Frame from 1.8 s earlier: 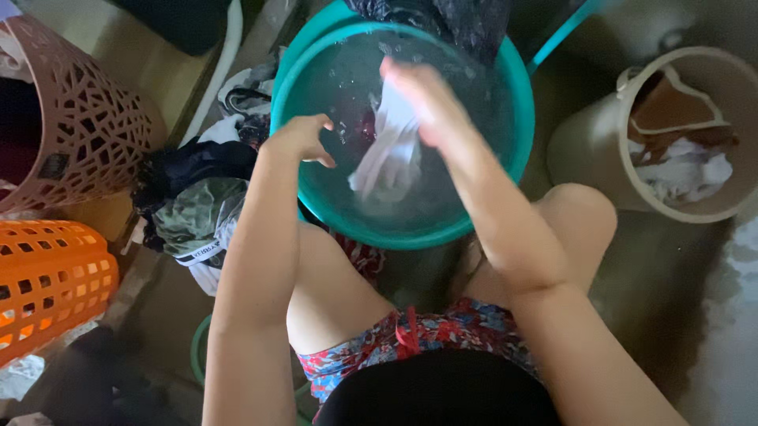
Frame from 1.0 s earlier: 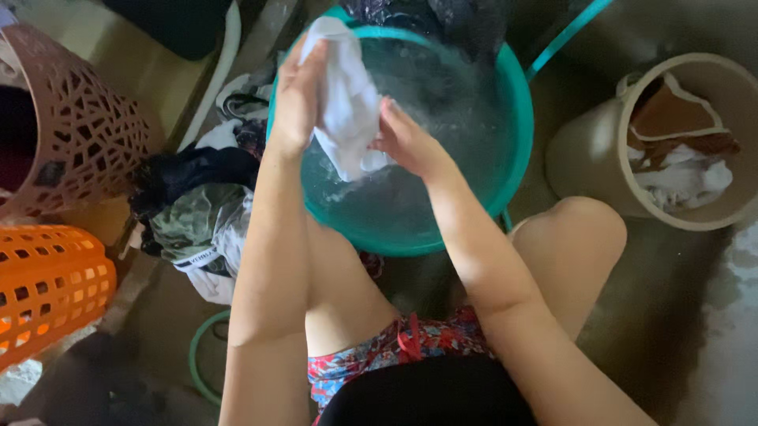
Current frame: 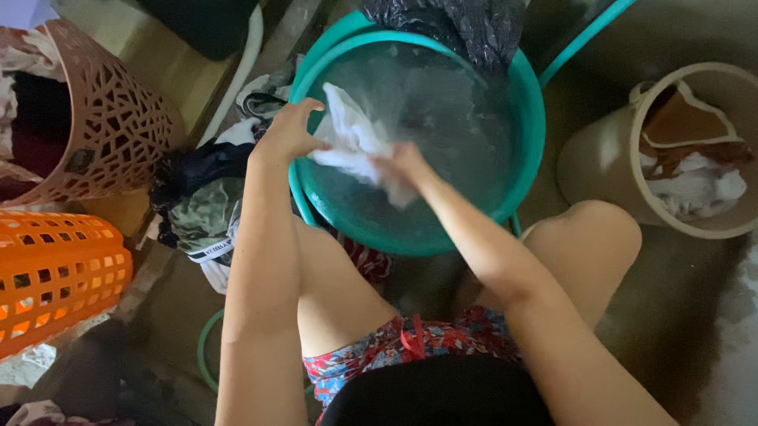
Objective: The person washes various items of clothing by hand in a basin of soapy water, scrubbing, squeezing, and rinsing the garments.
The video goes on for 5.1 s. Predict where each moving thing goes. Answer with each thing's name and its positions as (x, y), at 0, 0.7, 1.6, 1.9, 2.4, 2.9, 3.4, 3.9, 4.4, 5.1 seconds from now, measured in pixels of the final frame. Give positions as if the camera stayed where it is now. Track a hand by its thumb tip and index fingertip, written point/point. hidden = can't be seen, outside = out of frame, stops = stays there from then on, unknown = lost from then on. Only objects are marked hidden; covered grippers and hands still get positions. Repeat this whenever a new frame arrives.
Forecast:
small white garment: (359, 144) (404, 60) (412, 109) (525, 92) (696, 172) stops
black garment: (456, 26) (456, 26) (456, 26) (456, 26) (456, 26) (456, 26) (456, 26) (456, 26) (440, 109) (425, 180)
left hand: (329, 149)/(317, 102) (370, 55)/(361, 29) (408, 87)/(403, 69) (450, 86)/(439, 70) (384, 78)/(375, 54) (349, 93)/(340, 71) (356, 105)/(351, 87) (353, 115)/(351, 98) (353, 118)/(350, 101) (356, 139)/(352, 110)
right hand: (368, 155)/(373, 154) (480, 43)/(481, 37) (433, 80)/(406, 79) (582, 59)/(559, 59) (537, 95)/(543, 90) (380, 153)/(392, 128) (382, 152)/(386, 155) (409, 152)/(416, 125) (418, 143)/(420, 133) (410, 141)/(410, 132)

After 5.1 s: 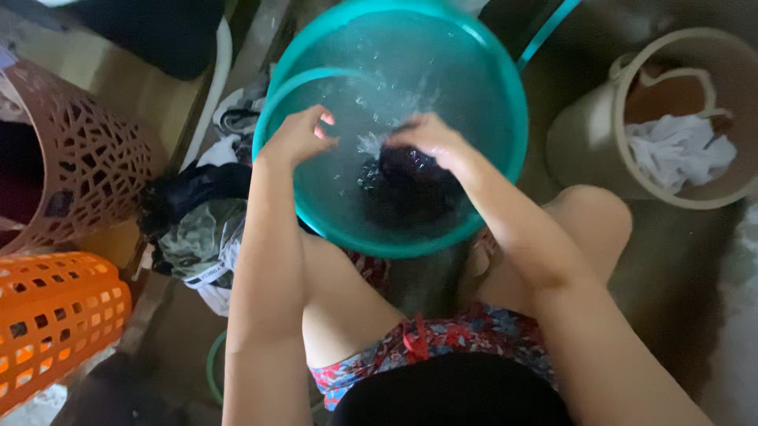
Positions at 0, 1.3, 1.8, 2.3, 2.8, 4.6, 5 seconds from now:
black garment: (409, 183) (398, 76) (351, 136) outside outside stops
dark gray-green garment: hidden (401, 219) (401, 219) (401, 219) (373, 185) (737, 114) (737, 114)
red garment: hidden hidden hidden hidden (346, 146) (346, 146) (356, 164)
left hand: (336, 148)/(330, 119) (332, 119)/(344, 68) (344, 117)/(325, 98) outside (295, 166)/(290, 129) (315, 69)/(303, 51) (325, 131)/(319, 118)
right hand: (391, 144)/(390, 135) (452, 35)/(420, 30) (355, 112)/(341, 114) (344, 150)/(335, 151) (381, 157)/(369, 153) (410, 113)/(407, 95) (360, 197)/(357, 184)

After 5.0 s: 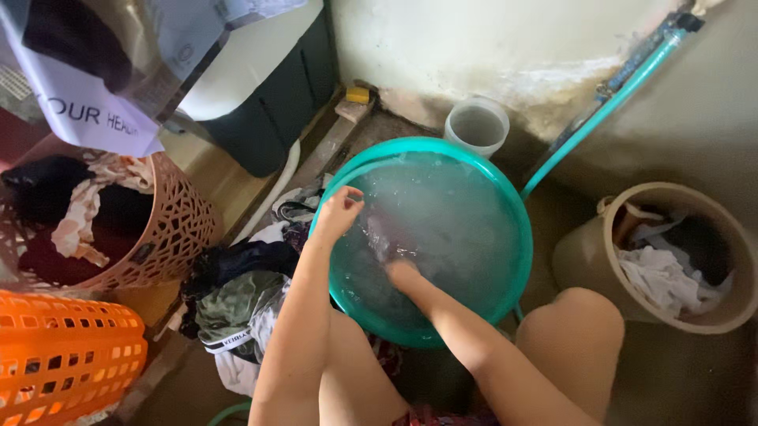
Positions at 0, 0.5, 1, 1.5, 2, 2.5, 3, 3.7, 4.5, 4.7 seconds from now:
red garment: (385, 234) (388, 181) (409, 181) (507, 169) (642, 193) stops
blue-gray garment: (415, 268) (415, 268) (415, 268) (415, 268) (418, 266) (407, 230) (425, 188) (399, 197) (444, 166) (445, 154)
left hand: (363, 205)/(359, 195) (394, 203)/(385, 172) (398, 156)/(399, 165) (457, 170)/(444, 162) (427, 178)/(422, 163) (368, 244)/(372, 207) (414, 174)/(394, 181) (371, 255)/(358, 192) (417, 185)/(395, 147) (383, 181)/(404, 160)
right hand: (382, 269)/(380, 258) (405, 132)/(404, 148) (421, 163)/(418, 162) (535, 145)/(517, 154) (428, 246)/(430, 240) (394, 200)/(391, 205) (434, 189)/(435, 156) (395, 170)/(396, 166) (490, 147)/(459, 142) (453, 149)/(454, 139)

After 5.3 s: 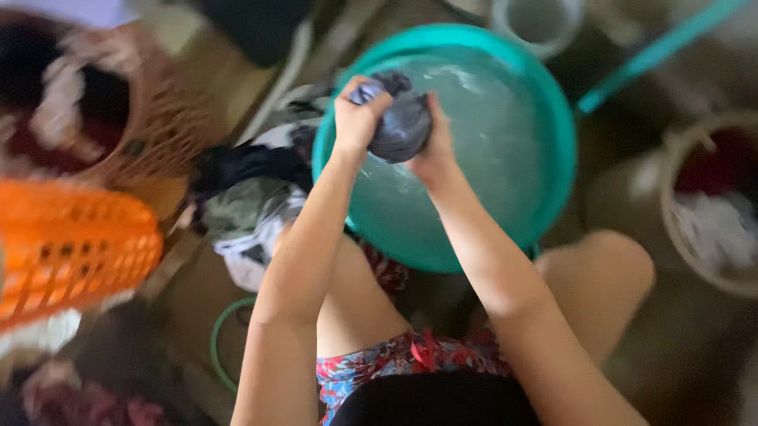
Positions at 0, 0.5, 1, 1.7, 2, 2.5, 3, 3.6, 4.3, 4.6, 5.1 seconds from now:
blue-gray garment: (394, 118) (71, 54) (123, 76) stops
bundle of green, gray and navy clothes: (246, 211) (246, 211) (246, 211) (246, 211) (269, 215) (376, 123) (429, 129) (419, 141) (455, 174) (448, 172) (448, 172)
large white garment: (245, 270) (245, 270) (245, 270) (245, 270) (245, 270) (245, 270) (245, 270) (245, 270) (245, 270) (277, 207) (292, 86)
left hand: (383, 99)/(375, 92) (83, 34)/(85, 45) (398, 151)/(398, 126) (308, 221)/(261, 201) (289, 227)/(270, 215) (364, 58)/(351, 48) (371, 188)/(353, 132) (430, 216)/(420, 192) (331, 188)/(324, 168) (319, 280)/(289, 256) (337, 154)/(283, 80)
right hand: (431, 98)/(405, 100) (365, 178)/(366, 161) (445, 219)/(451, 200) (384, 185)/(384, 172) (365, 186)/(359, 174) (410, 125)/(430, 81) (481, 137)/(502, 108) (461, 202)/(478, 186) (415, 183)/(419, 168) (368, 182)/(362, 166) (366, 119)/(356, 90)

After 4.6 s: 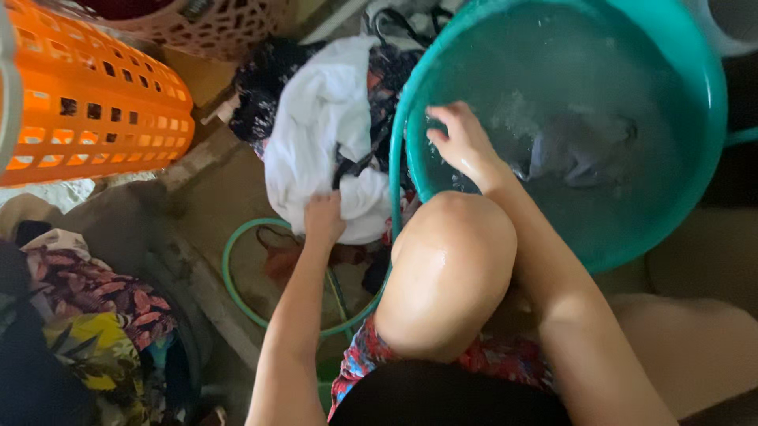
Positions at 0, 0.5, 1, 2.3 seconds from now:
large white garment: (322, 136) hidden (723, 73) (710, 158)
left hand: (346, 220)/(320, 186) (432, 107)/outside (472, 121)/(489, 39) (524, 79)/(531, 55)
right hand: (433, 131)/(432, 108) (474, 56)/(472, 9) (604, 111)/(697, 58) (562, 168)/(562, 161)

